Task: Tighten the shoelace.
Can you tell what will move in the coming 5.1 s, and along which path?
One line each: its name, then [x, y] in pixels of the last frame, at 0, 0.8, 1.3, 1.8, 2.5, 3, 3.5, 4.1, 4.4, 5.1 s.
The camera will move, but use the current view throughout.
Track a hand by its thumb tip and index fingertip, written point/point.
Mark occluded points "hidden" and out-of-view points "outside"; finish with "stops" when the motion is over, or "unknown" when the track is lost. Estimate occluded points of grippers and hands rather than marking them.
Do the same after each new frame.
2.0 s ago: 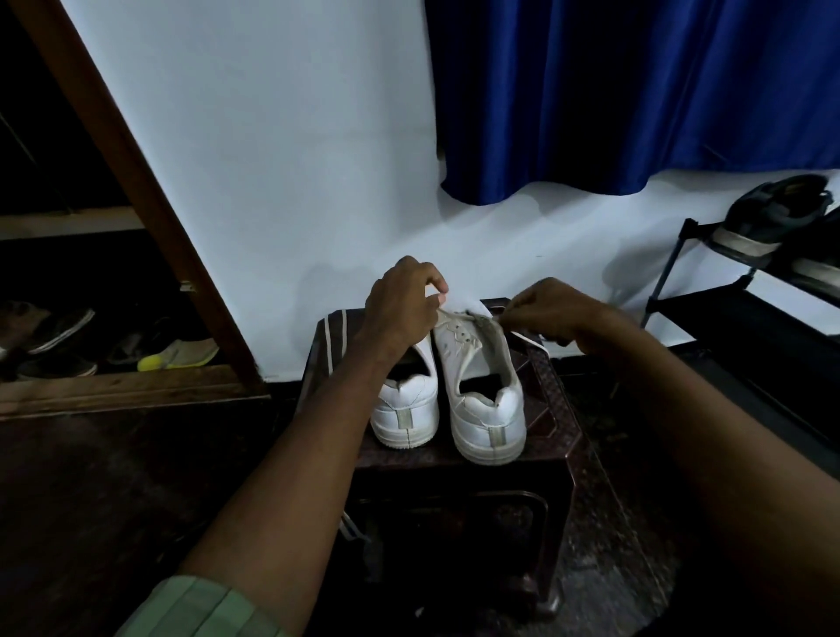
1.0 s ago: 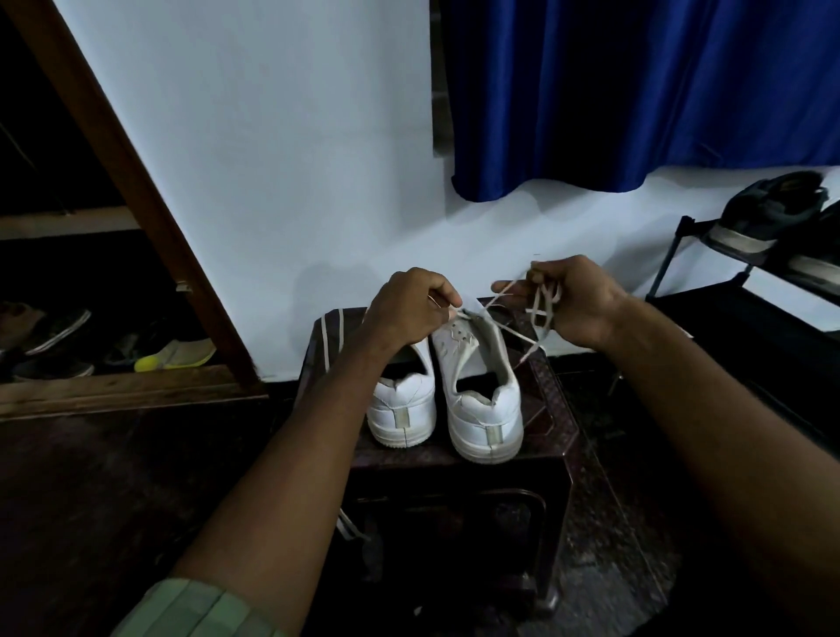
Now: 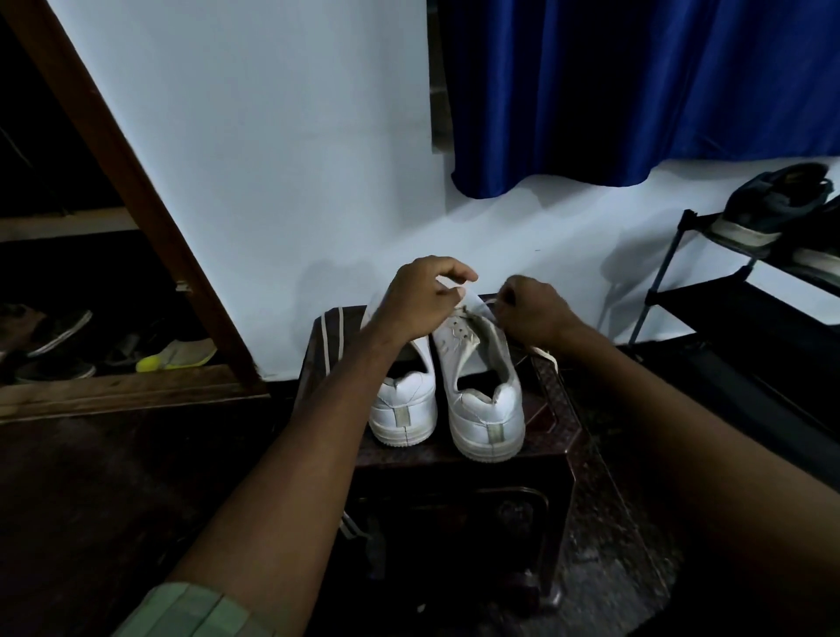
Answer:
white shoelace: [475, 313] [472, 300] [478, 299] [474, 307] [468, 308] [455, 312] [448, 312] [462, 305] [469, 311] [466, 311]
left hand: [458, 290]/[472, 280] [427, 222]/[445, 245] [484, 272]/[476, 297] [439, 295]/[441, 264] [485, 348]/[464, 335] [439, 329]/[429, 323] [425, 321]/[436, 323] [414, 268]/[427, 262] [452, 293]/[431, 319] [453, 291]/[419, 317]
right hand: [494, 305]/[501, 311] [492, 280]/[490, 301] [507, 257]/[500, 262] [544, 273]/[531, 249] [475, 315]/[477, 305] [475, 318]/[470, 323] [465, 323]/[455, 327] [487, 256]/[484, 249] [500, 233]/[498, 216] [470, 278]/[467, 255]

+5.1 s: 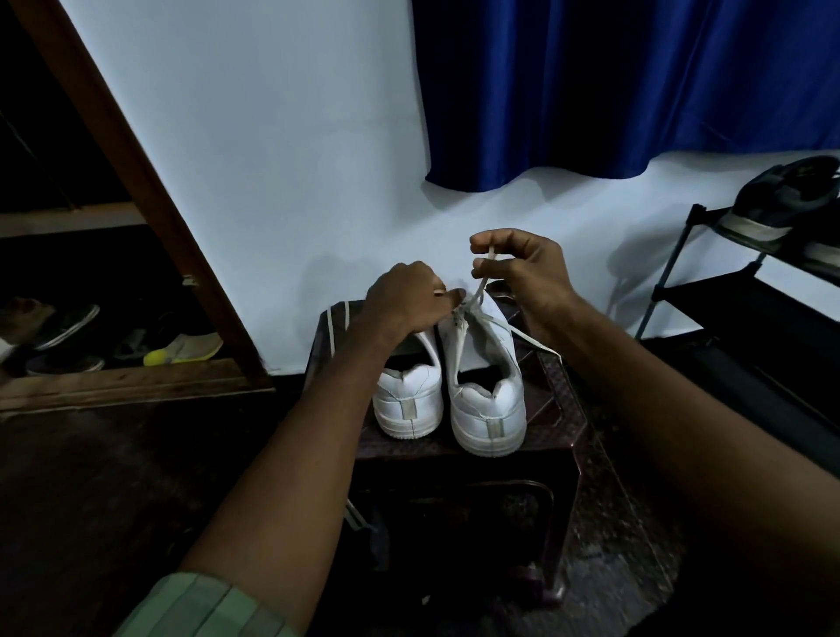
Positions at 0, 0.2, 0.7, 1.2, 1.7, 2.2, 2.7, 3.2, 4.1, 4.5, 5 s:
white shoelace: [472, 305] [469, 305] [466, 302] [462, 306] [465, 308] [478, 299] [468, 291] [469, 283] [468, 280] [468, 284] [465, 295]
left hand: [459, 285]/[426, 310] [428, 204]/[442, 254] [456, 271]/[423, 291] [459, 291]/[432, 280] [439, 294]/[417, 298] [464, 264]/[470, 252] [444, 217]/[447, 234] [462, 281]/[439, 239] [462, 252]/[461, 273] [457, 268]/[474, 266] [464, 297]/[463, 285]
right hand: [476, 272]/[473, 249] [474, 272]/[471, 252] [482, 280]/[471, 265] [463, 317]/[470, 311] [481, 297]/[485, 313] [482, 254]/[483, 274] [492, 258]/[495, 280] [546, 248]/[529, 242] [517, 272]/[511, 263] [483, 264]/[472, 260] [480, 290]/[475, 294]

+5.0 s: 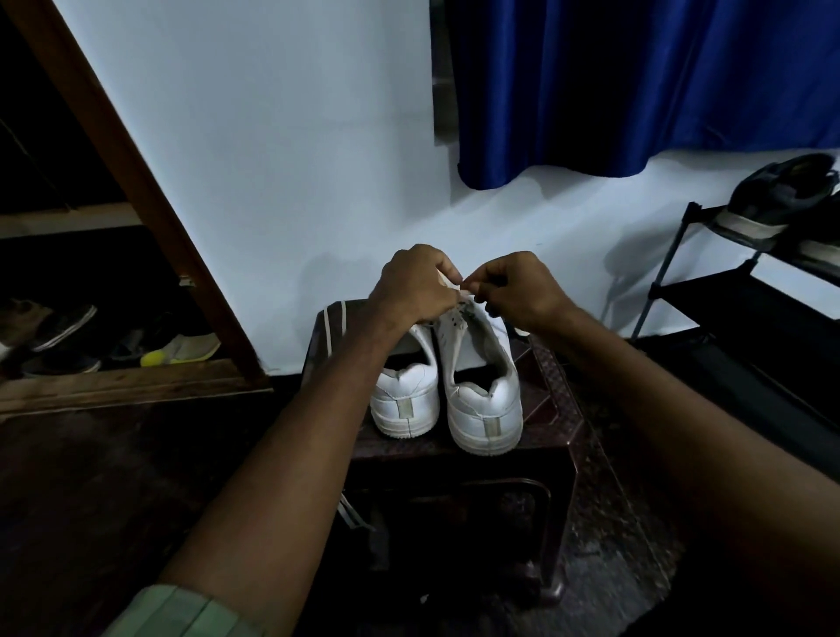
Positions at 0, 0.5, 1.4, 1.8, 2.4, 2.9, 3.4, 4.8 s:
white shoelace: [461, 294] [457, 301] [445, 302] [447, 301] [442, 307] [442, 307] [453, 304] [447, 307]
left hand: [460, 296]/[459, 284] [447, 325]/[445, 313] [424, 326]/[444, 303] [424, 320]/[440, 306] [393, 276]/[405, 271] [423, 229]/[436, 257] [428, 203]/[426, 261] [428, 292]/[416, 290]
right hand: [476, 289]/[471, 293] [468, 302]/[463, 302] [477, 314]/[466, 312] [459, 318]/[472, 310] [456, 323]/[454, 308] [459, 324]/[449, 307] [474, 231]/[490, 273] [472, 316]/[473, 308]

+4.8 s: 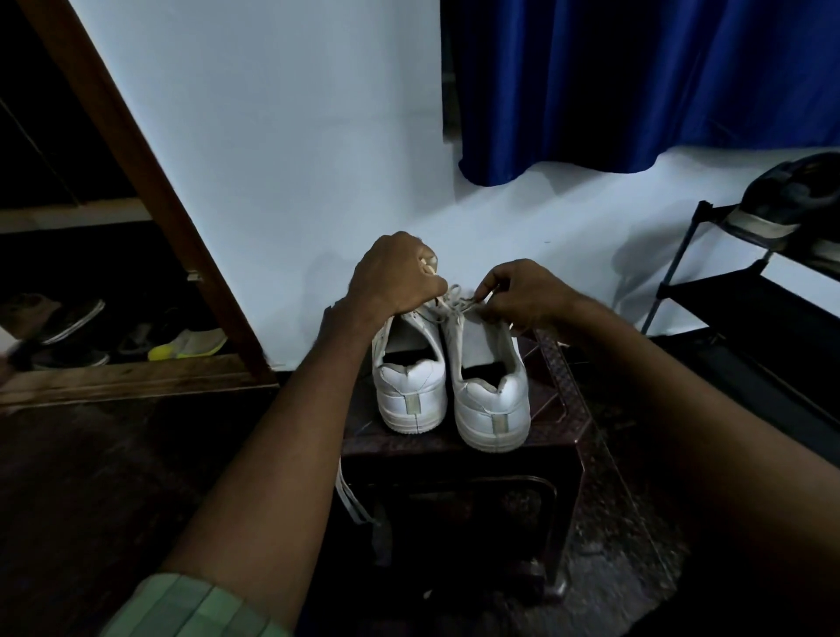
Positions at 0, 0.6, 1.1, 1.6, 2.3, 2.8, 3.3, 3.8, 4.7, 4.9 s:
white shoelace: [455, 303] [455, 304] [463, 304] [466, 302] [466, 301] [475, 295] [472, 296] [480, 299] stops
left hand: [437, 288]/[425, 286] [425, 297]/[450, 259] [449, 299]/[454, 299] [416, 205]/[411, 233] [450, 213]/[449, 244] [447, 243]/[464, 256] [470, 299]/[466, 283] [475, 296]/[459, 277] [486, 313]/[464, 303] [488, 309]/[476, 295]
right hand: [480, 313]/[481, 305] [486, 313]/[472, 304] [482, 313]/[468, 305] [514, 220]/[528, 237] [542, 216]/[516, 236] [474, 279]/[490, 277] [508, 319]/[499, 318] [510, 325]/[496, 317] [500, 315]/[495, 314] [494, 311]/[492, 307]

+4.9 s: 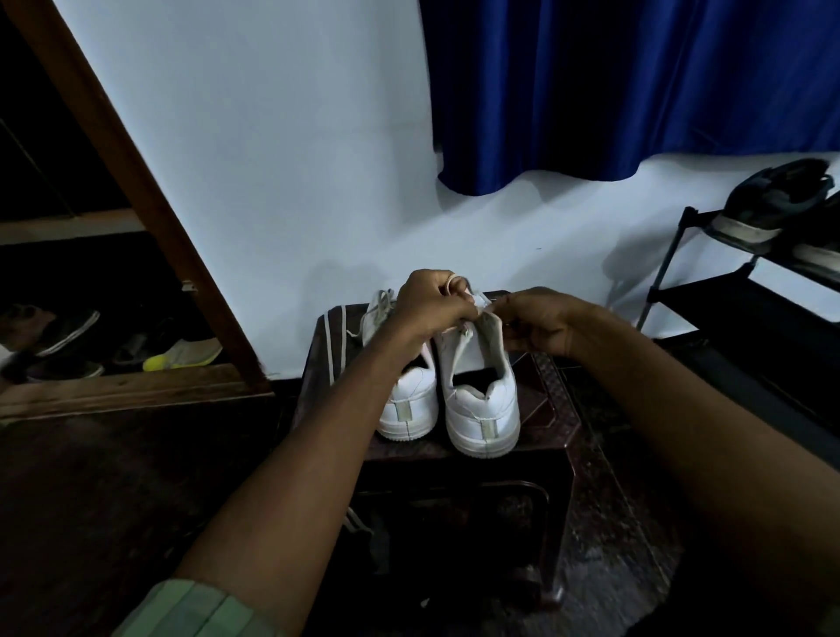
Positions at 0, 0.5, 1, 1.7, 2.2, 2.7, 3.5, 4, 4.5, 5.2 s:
white shoelace: [469, 305] [462, 302] [467, 310] [470, 312] [480, 310] [490, 313] [472, 323] [475, 324] [482, 323] [458, 302]
left hand: [477, 316]/[465, 303] [440, 234]/[440, 244] [451, 262]/[451, 282] [458, 316]/[445, 315] [457, 285]/[443, 314] [468, 268]/[473, 288] [459, 251]/[447, 289] [452, 249]/[452, 283] [393, 242]/[399, 232] [436, 256]/[446, 258]
right hand: [484, 318]/[481, 314] [498, 320]/[509, 329] [499, 296]/[512, 308] [486, 313]/[507, 330] [480, 286]/[500, 314] [485, 315]/[468, 297] [460, 268]/[460, 290] [467, 258]/[463, 280] [509, 229]/[500, 215] [473, 296]/[462, 262]

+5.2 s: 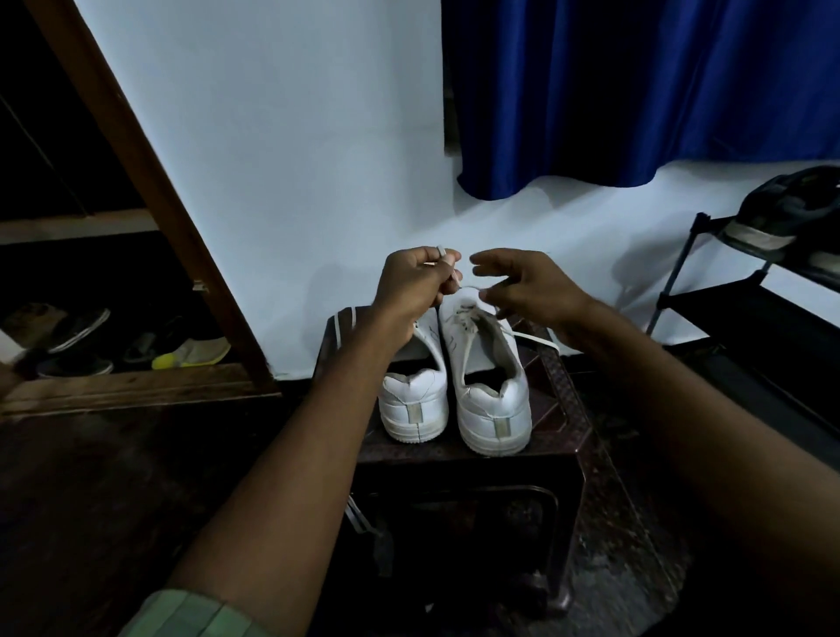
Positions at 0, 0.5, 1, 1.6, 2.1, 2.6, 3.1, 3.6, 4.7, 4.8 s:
white shoelace: [470, 305] [474, 298] [481, 308] [489, 304] [491, 308] [495, 314] [495, 306] [486, 311] [502, 314] [508, 317]
left hand: [448, 259]/[458, 261] [469, 295]/[463, 279] [471, 314]/[464, 310] [500, 308]/[449, 302] [491, 313]/[454, 307] [476, 313]/[476, 300] [495, 317]/[480, 296] [460, 257]/[456, 257] [484, 333]/[476, 288] [479, 327]/[477, 290]
right hand: [485, 300]/[474, 265] [482, 329]/[473, 318] [514, 336]/[492, 326] [510, 335]/[499, 321] [511, 330]/[499, 319] [515, 326]/[497, 322] [513, 324]/[494, 321] [553, 268]/[555, 268] [550, 273]/[557, 274] [561, 269]/[574, 274]

